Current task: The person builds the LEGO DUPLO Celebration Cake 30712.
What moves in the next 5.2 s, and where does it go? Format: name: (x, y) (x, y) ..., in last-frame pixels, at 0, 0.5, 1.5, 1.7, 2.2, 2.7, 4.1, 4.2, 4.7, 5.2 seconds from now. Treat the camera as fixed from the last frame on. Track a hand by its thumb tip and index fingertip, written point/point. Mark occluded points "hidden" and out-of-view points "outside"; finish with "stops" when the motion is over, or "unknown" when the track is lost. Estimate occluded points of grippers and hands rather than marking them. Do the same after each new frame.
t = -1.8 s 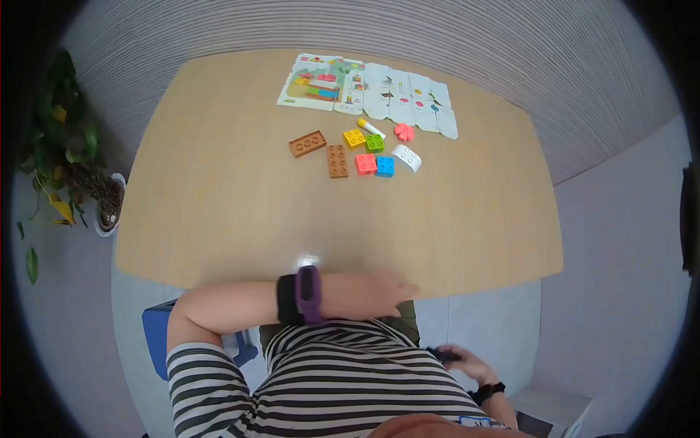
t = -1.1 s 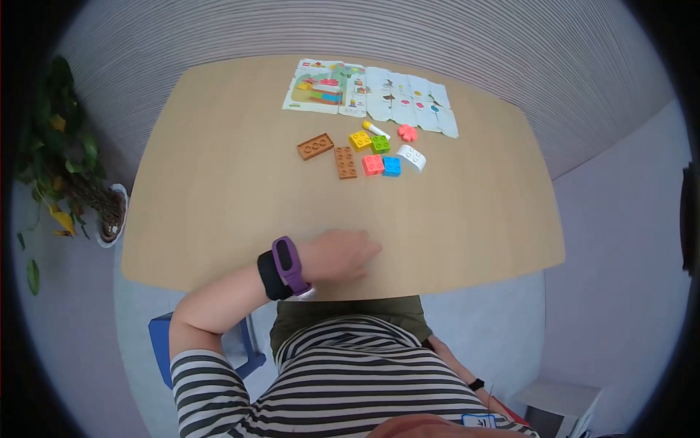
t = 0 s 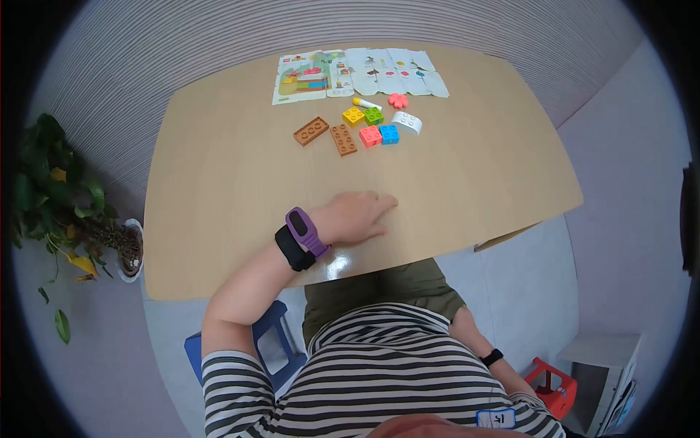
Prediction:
left hand: (381, 230)/(391, 204) (379, 234)/(389, 207) (292, 50)/(275, 30) (295, 54)/(276, 33) unknown
right hand: (446, 319)/(444, 307) (461, 327)/(461, 320) (406, 50)/(417, 29) (408, 53)/(418, 32) (414, 58)/(418, 33) (413, 61)/(414, 37) (416, 73)/(417, 54) (416, 73)/(417, 54) (418, 69)/(416, 46) (415, 66)/(413, 42)

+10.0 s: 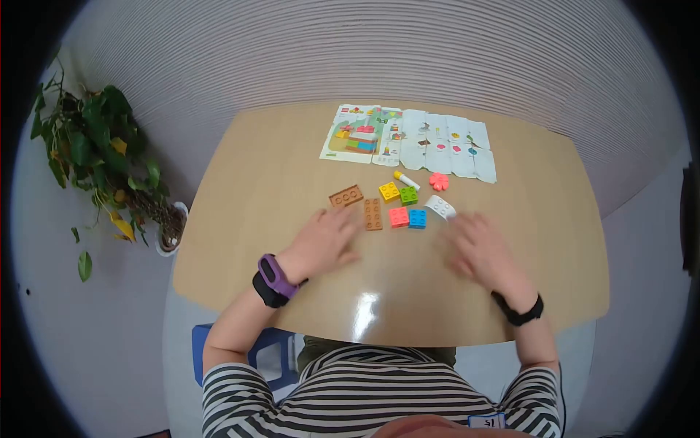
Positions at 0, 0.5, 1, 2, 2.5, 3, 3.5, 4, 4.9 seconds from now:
brown 2x4 plate: (373, 214) (376, 219) (379, 269) (400, 254) (400, 251) hidden hidden hidden (395, 248)
green 2x2 brick: (408, 195) (408, 195) (408, 195) (406, 195) (415, 202) (385, 247) (380, 250) (383, 252) (386, 243)
left hand: (352, 253)/(361, 217) (367, 237)/(376, 212) (366, 273)/(366, 257) (385, 263)/(385, 241) (385, 263)/(382, 239) (375, 264)/(379, 242) (379, 262)/(381, 241) (380, 262)/(380, 243) (380, 255)/(377, 240)
right hand: (455, 257)/(444, 234) (441, 276)/(431, 250) (433, 285)/(421, 260) (415, 199)/(408, 189) (419, 216)/(407, 202) (391, 258)/(381, 238) (389, 255)/(385, 244) (388, 260)/(388, 246) (425, 228)/(425, 214)

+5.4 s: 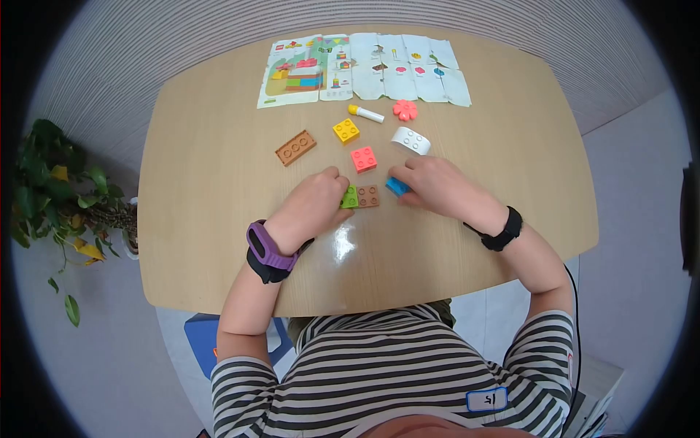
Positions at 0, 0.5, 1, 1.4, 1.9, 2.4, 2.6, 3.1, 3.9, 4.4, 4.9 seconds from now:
brown 2x4 plate: (295, 147) (295, 147) (295, 147) (295, 147) (299, 148) (357, 190) (364, 184) (358, 189) (353, 190) (365, 191) (369, 199)
blue 2x2 brick: (397, 186) (367, 191) (362, 194) (367, 193) (388, 204) (388, 204) (388, 204) hidden hidden hidden hidden
white curved brick: (411, 140) (411, 140) (411, 140) (411, 140) (411, 140) (411, 140) (411, 140) (411, 140) (411, 140) (409, 141) (389, 151)
right hand: (409, 197)/(405, 180) (374, 204)/(370, 183) (373, 200)/(368, 187) (371, 208)/(365, 181) (396, 188)/(391, 158) (377, 197)/(362, 166) (383, 204)/(375, 170) (378, 203)/(373, 180) (373, 199)/(373, 187) (414, 159)/(417, 136) (411, 169)/(410, 151)

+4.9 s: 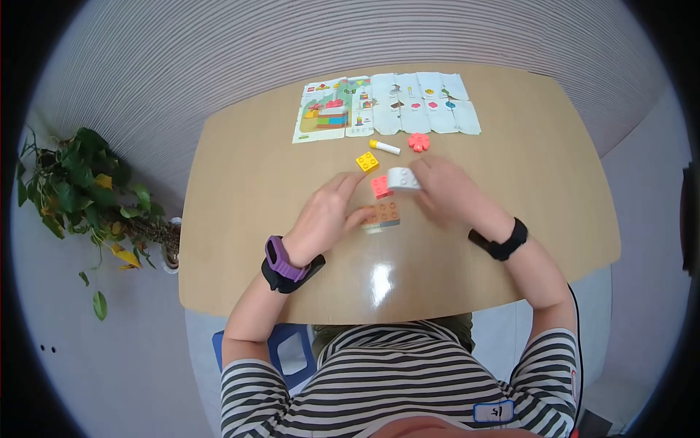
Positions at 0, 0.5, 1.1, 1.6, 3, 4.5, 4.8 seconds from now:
white curved brick: (405, 178) (377, 201) (377, 211) (379, 213) (372, 212) (381, 212) (382, 213)
coral 2x2 brick: (381, 186) (381, 186) (381, 186) (381, 186) (377, 204) stops
left hand: (371, 208)/(365, 177) (367, 217)/(367, 192) (364, 225)/(368, 202) (365, 229)/(368, 204) (374, 214)/(374, 183) (365, 226)/(366, 193) (369, 224)/(369, 198)
right hand: (421, 192)/(419, 176) (390, 213)/(386, 194) (393, 221)/(392, 204) (401, 219)/(387, 201) (381, 214)/(376, 200) (423, 191)/(413, 172) (396, 152)/(391, 146)

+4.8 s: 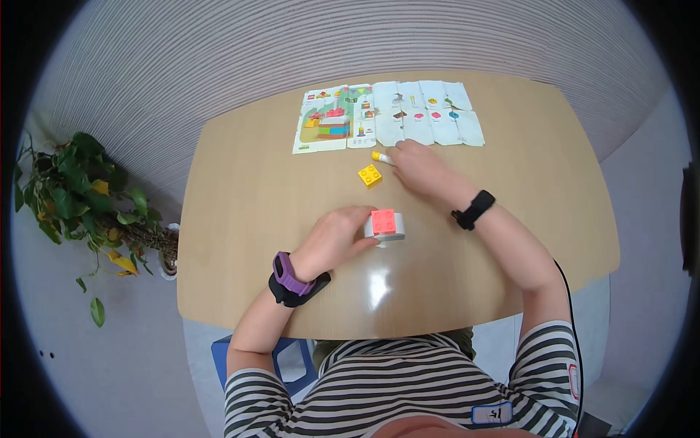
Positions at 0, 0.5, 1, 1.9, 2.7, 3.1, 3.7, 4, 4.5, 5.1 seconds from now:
blue 2x2 brick: hidden hidden (395, 229) (397, 233) (370, 228) (364, 223) (360, 211) (383, 199) stops
white curved brick: (385, 228) (381, 222) (388, 221) hidden (360, 218) (352, 212) (349, 199) (373, 186) stops
coral 2x2 brick: (383, 221) (380, 216) (388, 214) (399, 206) (357, 213) (348, 208) (344, 194) (369, 181) stops
white candle with yellow flame: (384, 159) (387, 158) (399, 196) (388, 203) (353, 202) (345, 198) (340, 182) (367, 166) stops
yellow 2x2 brick: (370, 175) (370, 175) (370, 175) (370, 175) (370, 175) (370, 175) (390, 188) (412, 214) (407, 221) (390, 230)
left hand: (373, 241)/(373, 215) (369, 235)/(367, 211) (378, 235)/(375, 211) (390, 220)/(385, 208) (359, 230)/(344, 211) (343, 225)/(332, 208) (344, 210)/(335, 193) (368, 197)/(359, 177) (396, 236)/(390, 214) (392, 242)/(390, 220)
right hand: (399, 166)/(394, 158) (398, 169)/(390, 155) (392, 208)/(400, 197) (383, 216)/(396, 202) (400, 192)/(390, 172) (419, 160)/(411, 146) (402, 194)/(388, 181) (429, 212)/(411, 193) (413, 233)/(415, 217) (421, 163)/(419, 158)

